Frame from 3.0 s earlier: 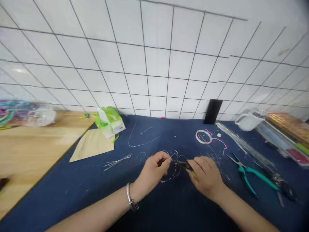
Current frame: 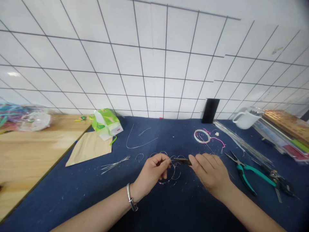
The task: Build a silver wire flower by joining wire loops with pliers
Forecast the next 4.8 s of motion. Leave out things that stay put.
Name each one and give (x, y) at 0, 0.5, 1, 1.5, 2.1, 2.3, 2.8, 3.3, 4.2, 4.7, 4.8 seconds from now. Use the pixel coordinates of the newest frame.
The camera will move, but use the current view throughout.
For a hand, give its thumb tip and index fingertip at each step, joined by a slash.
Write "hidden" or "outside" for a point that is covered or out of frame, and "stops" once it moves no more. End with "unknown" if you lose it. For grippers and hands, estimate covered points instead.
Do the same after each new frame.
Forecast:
left hand: (170, 160)/(170, 166) (168, 156)/(169, 162) (170, 159)/(170, 162) (170, 160)/(170, 162) (169, 161)/(170, 160) (169, 161)/(169, 161) (168, 158)/(167, 158) (168, 160)/(168, 160) (168, 162)/(170, 162) (171, 161)/(173, 163) (171, 161)/(173, 164)
right hand: (196, 165)/(189, 158) (191, 167)/(187, 163) (188, 169)/(185, 164) (188, 168)/(184, 165) (187, 168)/(183, 164) (186, 169)/(183, 165) (188, 167)/(185, 162) (185, 171)/(184, 164) (184, 171)/(183, 165) (183, 170)/(183, 171) (183, 170)/(183, 172)

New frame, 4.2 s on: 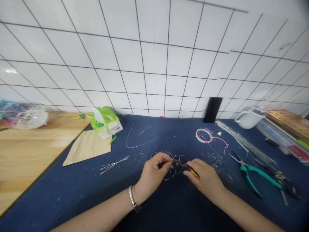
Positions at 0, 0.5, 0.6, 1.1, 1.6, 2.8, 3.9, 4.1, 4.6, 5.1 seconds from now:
right hand: (187, 172)/(186, 166) (186, 171)/(185, 172) (186, 171)/(185, 173) (185, 171)/(185, 172) (186, 172)/(185, 170) (190, 169)/(188, 162) (190, 169)/(188, 162) (191, 169)/(188, 161) (188, 172)/(186, 166) (184, 175)/(183, 177)

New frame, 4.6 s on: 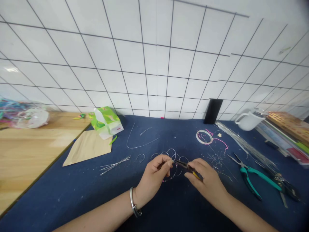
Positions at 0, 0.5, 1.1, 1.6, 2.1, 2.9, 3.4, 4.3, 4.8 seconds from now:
silver wire flower: (172, 168) (173, 169) (173, 171) (173, 178) (174, 179) (174, 168) (174, 169) (175, 170) (175, 172)
left hand: (172, 161)/(172, 166) (171, 163)/(172, 167) (172, 164)/(173, 169) (175, 169)/(174, 172) (176, 171)/(175, 174) (174, 163)/(174, 168) stops
right hand: (189, 173)/(187, 168) (185, 177)/(184, 179) (190, 175)/(187, 167) (193, 174)/(190, 166) (192, 176)/(190, 168) (192, 171)/(190, 163) stops

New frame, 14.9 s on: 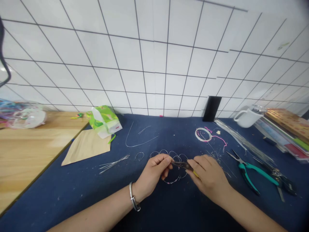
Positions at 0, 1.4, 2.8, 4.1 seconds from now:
right hand: (191, 170)/(188, 162) (190, 170)/(188, 163) (191, 170)/(188, 163) (187, 170)/(185, 169)

